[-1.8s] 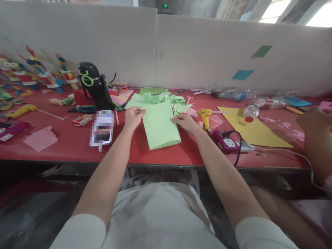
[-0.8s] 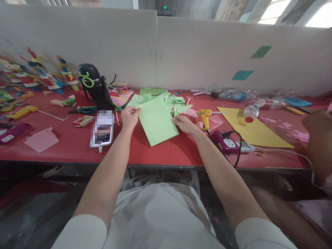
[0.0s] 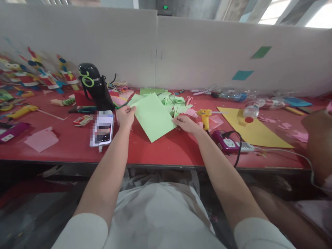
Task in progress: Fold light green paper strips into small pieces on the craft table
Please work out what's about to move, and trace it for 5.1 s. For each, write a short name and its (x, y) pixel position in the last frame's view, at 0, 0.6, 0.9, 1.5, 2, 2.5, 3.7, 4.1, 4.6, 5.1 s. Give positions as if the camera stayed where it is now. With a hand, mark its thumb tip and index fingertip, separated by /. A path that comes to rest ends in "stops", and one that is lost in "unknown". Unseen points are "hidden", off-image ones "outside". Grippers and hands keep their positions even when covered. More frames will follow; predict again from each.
light green paper sheet: (154, 118) (154, 113) (155, 107) (164, 125) (165, 129) (164, 132) stops
left hand: (136, 107)/(133, 111) (137, 107)/(132, 110) (135, 102)/(134, 105) (146, 107)/(151, 110) (155, 118)/(153, 115) (154, 117)/(150, 115) stops
right hand: (170, 120)/(176, 125) (174, 120)/(176, 120) (183, 111)/(183, 110) (181, 114)/(184, 106) (170, 120)/(174, 120) (170, 120)/(170, 121) (169, 120)/(172, 121) (174, 113)/(177, 120) (177, 110)/(178, 114) (175, 113)/(177, 120)

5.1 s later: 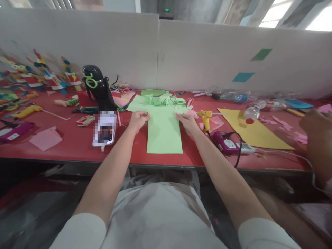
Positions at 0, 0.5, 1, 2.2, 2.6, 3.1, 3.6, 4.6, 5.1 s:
light green paper sheet: (164, 132) (162, 127) (160, 144) (151, 153) (159, 152) (161, 161) (170, 152) (164, 130) (159, 137)
left hand: (154, 116)/(150, 115) (145, 113)/(143, 112) (134, 139)/(130, 141) (132, 137)/(134, 137) (141, 138)/(144, 136) (162, 143)/(162, 144) (143, 147)/(143, 149) (152, 135)/(152, 138) (161, 136)/(157, 142)
right hand: (175, 114)/(177, 121) (172, 123)/(178, 128) (177, 138)/(191, 146) (191, 139)/(190, 143) (177, 136)/(175, 140) (171, 144)/(167, 148) (189, 132)/(186, 136) (178, 141)/(183, 132) (167, 151)/(161, 128)

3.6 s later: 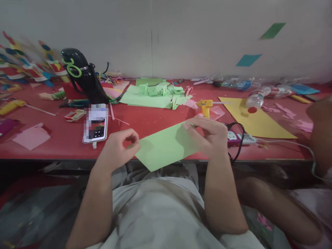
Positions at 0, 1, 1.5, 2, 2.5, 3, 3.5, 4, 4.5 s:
light green paper sheet: (166, 147) (160, 123) (153, 131) (158, 133) (160, 138) stops
left hand: (137, 143)/(137, 145) (146, 130)/(146, 133) (155, 130)/(152, 137) (127, 130)/(122, 139) (148, 129)/(152, 124) (154, 126)/(157, 125) (153, 123)/(157, 116) stops
right hand: (186, 125)/(183, 129) (175, 135)/(181, 124) (161, 148)/(156, 121) (178, 132)/(183, 116) (189, 122)/(184, 128) (184, 125)/(184, 125) (185, 124)/(184, 120) (186, 125)/(185, 120) (187, 127)/(184, 121)

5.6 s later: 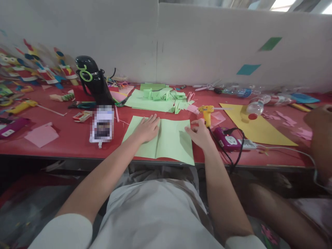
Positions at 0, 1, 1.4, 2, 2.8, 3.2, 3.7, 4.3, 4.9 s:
light green paper sheet: (159, 139) (160, 138) (161, 137) (159, 133) (158, 130) (158, 129) (157, 129) (158, 129) (170, 128)
left hand: (157, 126)/(159, 118) (158, 122)/(158, 115) (157, 125)/(157, 119) (157, 124)/(156, 117) (154, 118)/(155, 119) (155, 127)/(154, 121) (154, 127)/(155, 120) (154, 127)/(154, 120) (152, 130)/(151, 123)
right hand: (186, 127)/(192, 124) (186, 130)/(191, 126) (187, 127)/(191, 126) (187, 129)/(190, 128) (187, 129)/(192, 129) (185, 130)/(190, 130) (186, 133)/(189, 132) (185, 130)/(190, 131) (180, 133)/(186, 134)

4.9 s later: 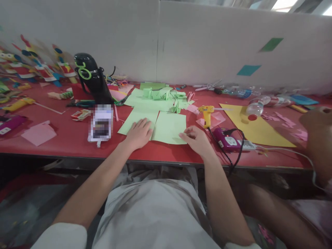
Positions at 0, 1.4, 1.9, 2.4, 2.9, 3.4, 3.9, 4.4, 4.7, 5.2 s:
light green paper sheet: (170, 128) (172, 130) (173, 133) (159, 130) (159, 132) (162, 118) (158, 125) (159, 123) (160, 129) (162, 132)
light green paper half sheet: (139, 120) (138, 121) (139, 112) stops
left hand: (151, 130)/(151, 123) (150, 129)/(151, 122) (154, 127)/(156, 126) (153, 133)/(148, 117) (149, 127)/(148, 121) (150, 121)/(156, 114) (160, 124)/(151, 113) (153, 120)/(149, 113) (152, 122)/(149, 115) (157, 126)/(155, 115)
right hand: (180, 134)/(186, 135) (185, 137)/(187, 136) (188, 134)/(187, 135) (177, 134)/(178, 130) (172, 132)/(169, 127) (165, 137)/(164, 136) (176, 128)/(174, 123) (172, 129)/(173, 128) (169, 136)/(168, 133) (170, 125)/(169, 127)

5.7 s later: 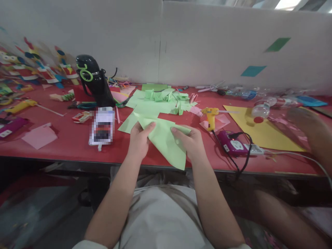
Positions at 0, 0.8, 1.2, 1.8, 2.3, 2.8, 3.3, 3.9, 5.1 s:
left hand: (156, 122)/(153, 117) (145, 123)/(139, 121) (145, 123)/(139, 121) (146, 124)/(140, 122) (147, 123)/(141, 122) (147, 123)/(141, 123) (146, 123)/(140, 123) (146, 123)/(140, 123) (141, 119)/(138, 118)

